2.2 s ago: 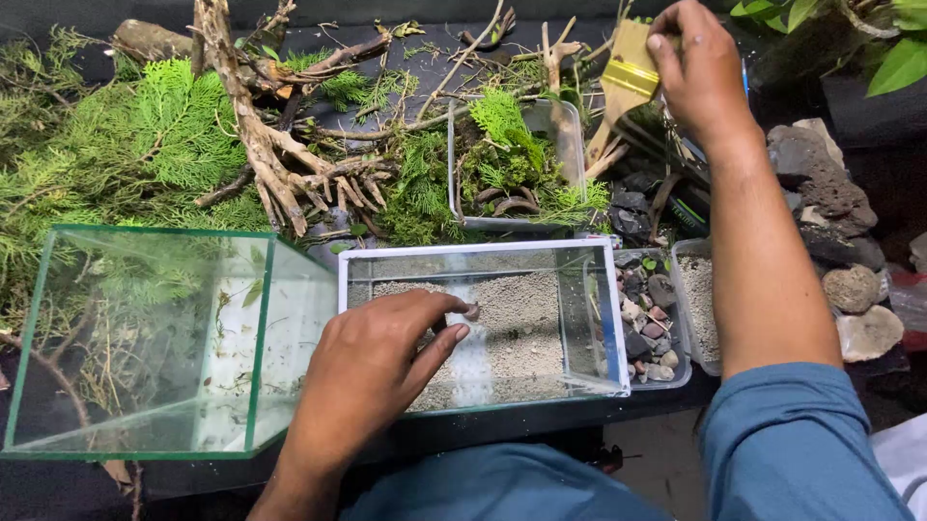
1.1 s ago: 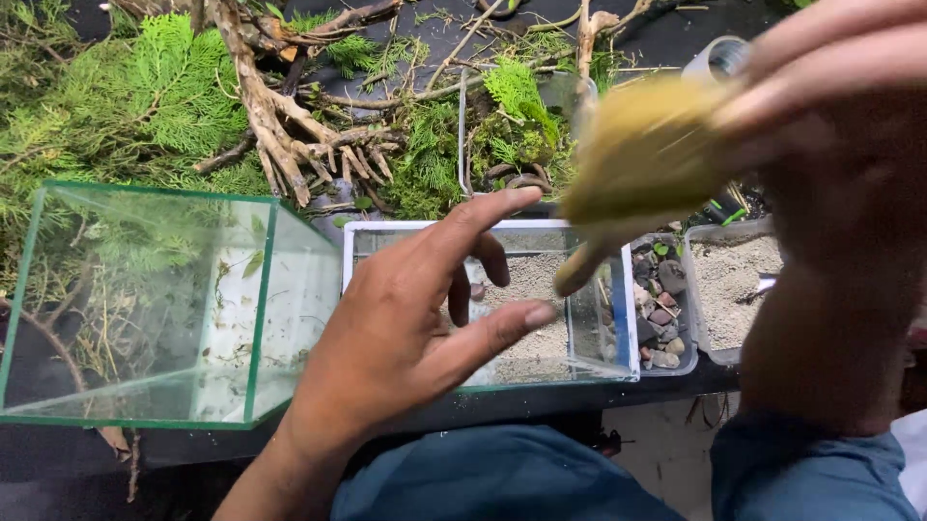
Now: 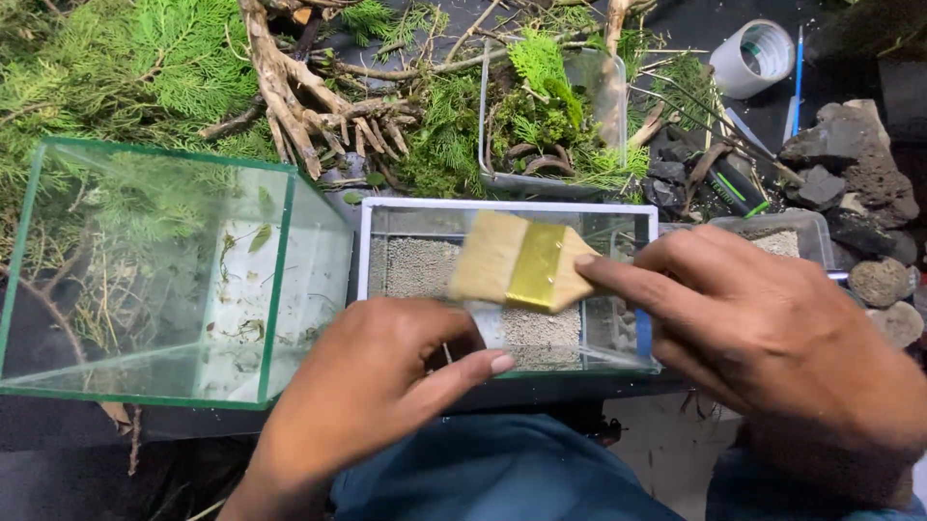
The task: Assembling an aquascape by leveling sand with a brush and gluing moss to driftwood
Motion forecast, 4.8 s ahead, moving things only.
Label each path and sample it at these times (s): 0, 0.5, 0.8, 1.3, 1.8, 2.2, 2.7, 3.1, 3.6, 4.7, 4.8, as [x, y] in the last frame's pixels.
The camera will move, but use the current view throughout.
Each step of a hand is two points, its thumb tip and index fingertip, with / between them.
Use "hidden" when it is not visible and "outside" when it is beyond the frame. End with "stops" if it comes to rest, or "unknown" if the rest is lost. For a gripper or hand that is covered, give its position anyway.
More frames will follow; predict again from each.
wide wooden paintbrush with gold ferrule: [550, 269] [509, 262] [538, 266] [502, 269] [515, 266] [553, 273] [547, 273] [526, 274] [537, 271] [527, 309] [545, 303]
left hand: [507, 360]/[455, 366] [472, 294]/[465, 290] [476, 297]/[464, 295] [476, 300]/[466, 294] [478, 298]/[468, 293] [478, 299]/[472, 290] [477, 300]/[471, 294] stops
right hand: [650, 324]/[590, 257] [562, 282]/[540, 271] [590, 281]/[562, 266] [559, 283]/[536, 272] [578, 283]/[548, 267] [611, 297]/[581, 279] [597, 292]/[574, 280] [582, 298]/[550, 278] [592, 293]/[559, 277] [579, 330]/[560, 320] [594, 332]/[575, 321]

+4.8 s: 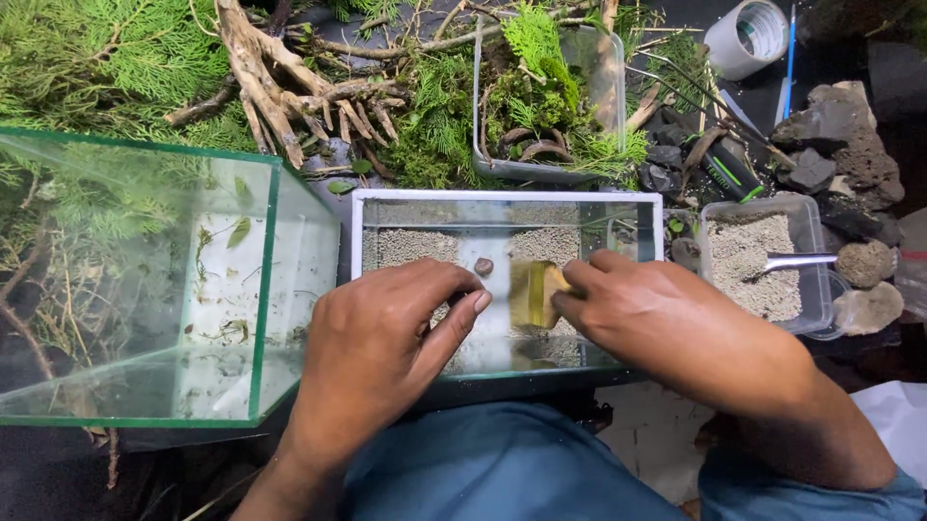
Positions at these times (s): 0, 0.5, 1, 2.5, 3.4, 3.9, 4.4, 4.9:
wide wooden paintbrush with gold ferrule: [543, 294] [528, 267] [529, 265] [497, 300] [521, 307] [510, 265] [482, 257] [497, 251]
right hand: [593, 323]/[574, 312] [583, 293]/[563, 284] [583, 286]/[573, 283] [544, 326]/[551, 333] [563, 339]/[561, 340] [566, 288]/[559, 285] [541, 274]/[530, 275] [555, 272]/[535, 261]

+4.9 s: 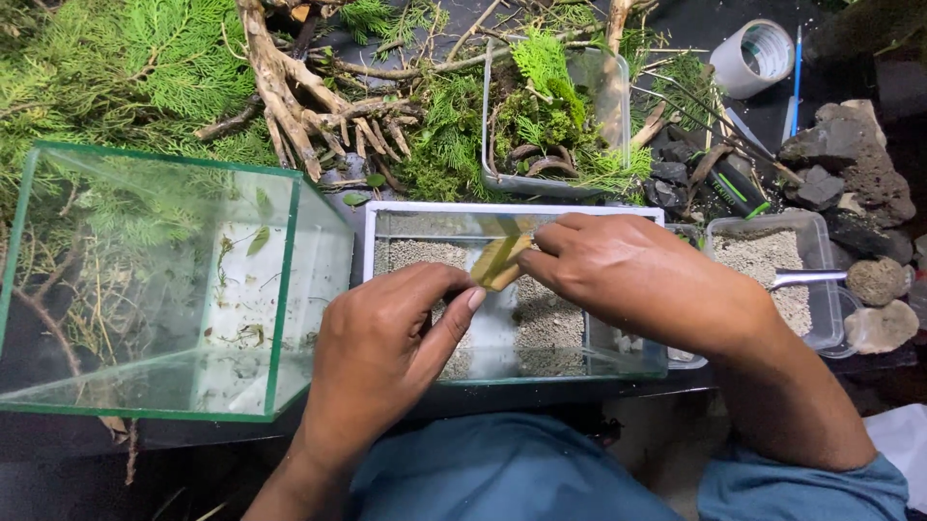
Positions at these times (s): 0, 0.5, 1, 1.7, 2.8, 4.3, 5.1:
wide wooden paintbrush with gold ferrule: [503, 262] [509, 267] [508, 266] [545, 309] [539, 309] [541, 272] [553, 275]
right hand: [559, 283]/[540, 272] [570, 290]/[553, 279] [574, 292]/[557, 280] [600, 333]/[590, 332] [592, 336]/[580, 332] [589, 296]/[574, 286] [606, 297]/[597, 294]

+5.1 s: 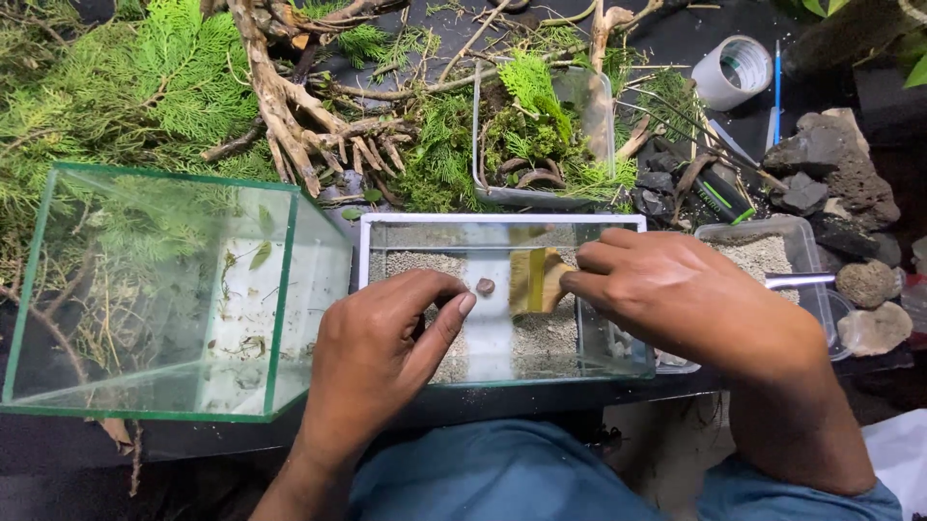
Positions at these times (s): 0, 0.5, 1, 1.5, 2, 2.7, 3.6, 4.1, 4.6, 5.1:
wide wooden paintbrush with gold ferrule: [543, 281] [540, 281] [524, 277] [527, 279] [540, 282] [537, 281] [527, 277] [534, 280] stops
right hand: [595, 300]/[586, 298] [588, 301]/[572, 298] [574, 293]/[569, 293] [580, 296]/[569, 291] [589, 298]/[580, 294] [580, 296]/[582, 298] [574, 295]/[575, 294] [580, 297]/[571, 290] [583, 295]/[575, 294] [593, 301]/[579, 291]

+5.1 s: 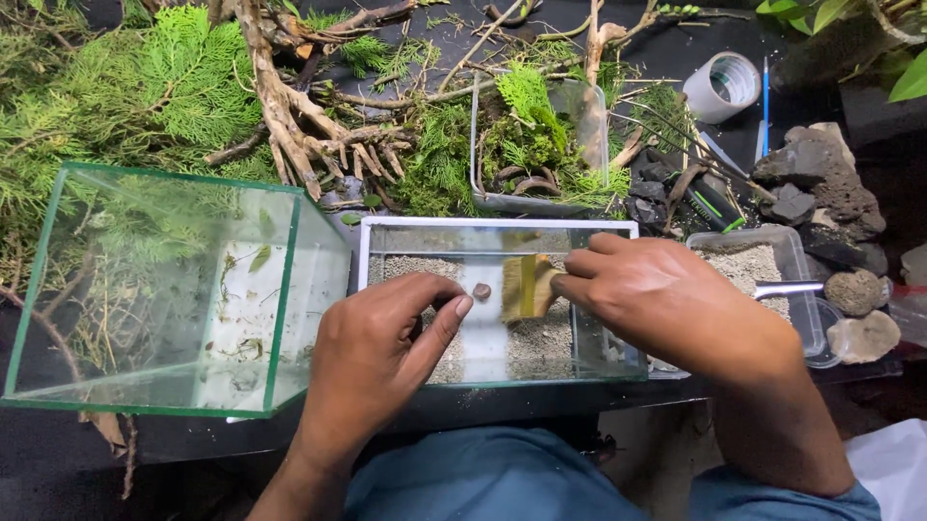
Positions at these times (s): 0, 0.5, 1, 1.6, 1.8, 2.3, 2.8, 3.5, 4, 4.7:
wide wooden paintbrush with gold ferrule: [535, 287] [606, 285] [822, 223] [788, 229] [778, 235] stops
left hand: [467, 304]/[461, 304] [466, 305]/[461, 305] [465, 309]/[459, 304] [466, 309]/[459, 307] [467, 310]/[459, 309] [466, 309]/[458, 306] [463, 314]/[455, 314] [435, 356]/[436, 353] [435, 379]/[438, 371] [438, 369]/[439, 364]
right hand: [587, 306]/[573, 296] [695, 317]/[665, 286] [879, 269]/[866, 245] [799, 278]/[800, 254] [798, 280]/[812, 253] [744, 305]/[737, 287] [724, 324]/[723, 302] [732, 316]/[730, 305] [769, 318]/[754, 288] [781, 285]/[812, 242]

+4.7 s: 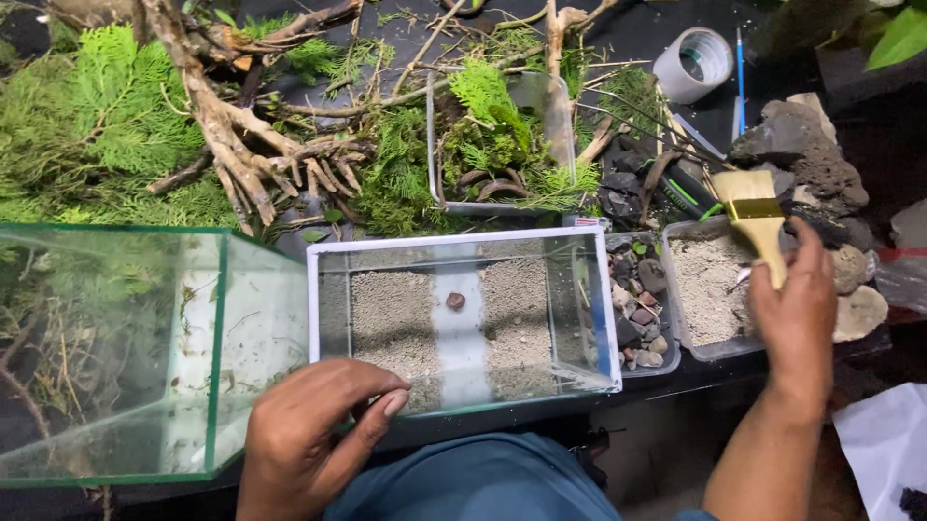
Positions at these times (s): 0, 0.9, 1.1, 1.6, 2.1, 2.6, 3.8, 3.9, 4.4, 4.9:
wide wooden paintbrush with gold ferrule: [758, 217] [468, 298] [448, 294] [446, 296] [699, 248] [742, 233] [735, 239] stops
left hand: [397, 400]/[401, 393] [392, 393]/[393, 387] [390, 394]/[394, 387] [389, 396]/[392, 387] [393, 399]/[395, 392] [398, 396]/[400, 390] [230, 487]/[240, 488] [224, 452]/[224, 455] [210, 431]/[175, 439] [208, 410]/[147, 427]
right hand: [764, 267]/[792, 221] [533, 313]/[521, 305] [496, 303]/[499, 310] [502, 309]/[491, 303] [746, 285]/[757, 259] [761, 270]/[768, 253] [721, 273]/[716, 255] [713, 278]/[711, 255] [718, 280]/[713, 261] [648, 331]/[648, 312]

